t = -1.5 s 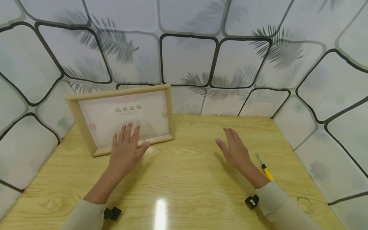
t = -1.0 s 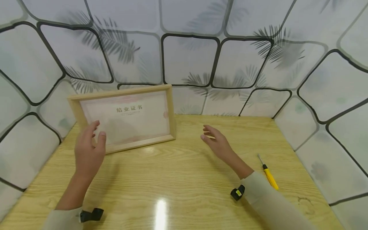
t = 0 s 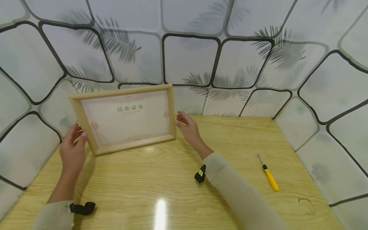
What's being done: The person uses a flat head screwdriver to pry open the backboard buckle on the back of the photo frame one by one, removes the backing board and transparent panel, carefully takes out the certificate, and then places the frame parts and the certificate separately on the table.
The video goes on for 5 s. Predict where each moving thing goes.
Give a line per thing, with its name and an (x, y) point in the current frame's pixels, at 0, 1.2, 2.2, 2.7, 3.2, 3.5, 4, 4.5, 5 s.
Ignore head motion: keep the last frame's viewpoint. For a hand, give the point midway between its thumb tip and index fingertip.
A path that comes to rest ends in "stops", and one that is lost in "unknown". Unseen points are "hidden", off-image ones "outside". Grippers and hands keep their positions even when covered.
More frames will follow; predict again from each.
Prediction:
wooden photo frame with certificate: (127, 119) (131, 120) (162, 122) (179, 122) (186, 123) (191, 123) stops
left hand: (82, 127) (87, 128) (118, 127) (135, 124) (144, 124) (148, 124) (150, 124) (148, 120) (148, 98)
right hand: (177, 116) (177, 116) (205, 122) (220, 126) (229, 128) (232, 128) (235, 129) (237, 123) (240, 104)

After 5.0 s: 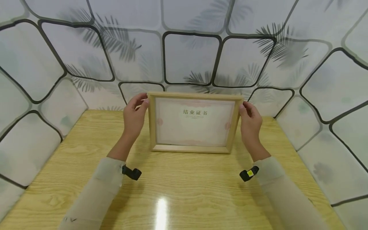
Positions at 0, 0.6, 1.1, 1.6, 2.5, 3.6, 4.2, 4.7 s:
wooden photo frame with certificate: (194, 123) (194, 122) (192, 118) (191, 116) (191, 123) (193, 140) (193, 149) (193, 150)
left hand: (148, 97) (149, 90) (147, 88) (145, 91) (140, 107) (145, 151) (148, 168) (149, 171)
right hand: (241, 103) (242, 97) (240, 96) (242, 98) (246, 112) (246, 150) (241, 167) (239, 170)

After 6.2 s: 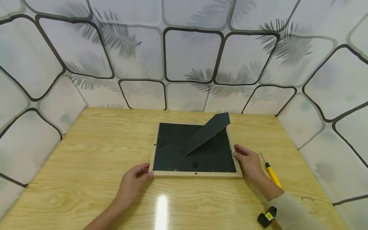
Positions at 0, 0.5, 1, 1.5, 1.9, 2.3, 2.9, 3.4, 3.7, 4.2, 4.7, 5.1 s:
left hand: (152, 167) (148, 156) (146, 143) (145, 143) (150, 152) (153, 153) (154, 143) (155, 136) (157, 133) (159, 131) stops
right hand: (234, 148) (234, 158) (230, 171) (243, 140) (243, 139) (240, 142) (235, 152) (229, 164) (226, 169) (223, 173) (225, 143) (211, 144)

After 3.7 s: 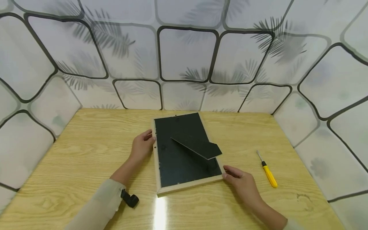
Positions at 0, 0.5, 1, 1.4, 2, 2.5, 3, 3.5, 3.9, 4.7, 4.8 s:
right hand: (222, 169) (219, 172) (221, 143) (207, 144) (200, 167) (201, 169) (200, 168) (201, 156) (200, 149) unknown

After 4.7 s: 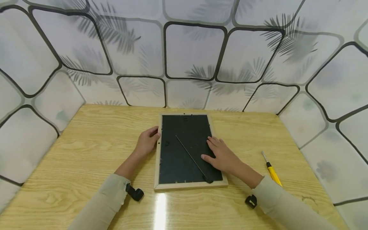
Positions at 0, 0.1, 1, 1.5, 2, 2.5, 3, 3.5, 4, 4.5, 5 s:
yellow-handled flat head screwdriver: (272, 170) (272, 170) (272, 170) (272, 170) (271, 169) (271, 170) (272, 169) (272, 166) (273, 166) (269, 162) (249, 158)

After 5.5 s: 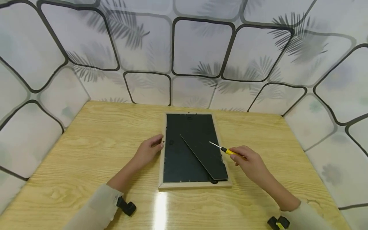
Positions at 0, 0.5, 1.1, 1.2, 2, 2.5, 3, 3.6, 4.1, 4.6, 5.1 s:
yellow-handled flat head screwdriver: (228, 151) (201, 155) (194, 158) (193, 159) (188, 159) (187, 160) stops
left hand: (163, 139) (164, 143) (165, 145) (165, 145) (166, 147) stops
right hand: (229, 154) (203, 158) (195, 160) (194, 161) (189, 161) (187, 161) stops

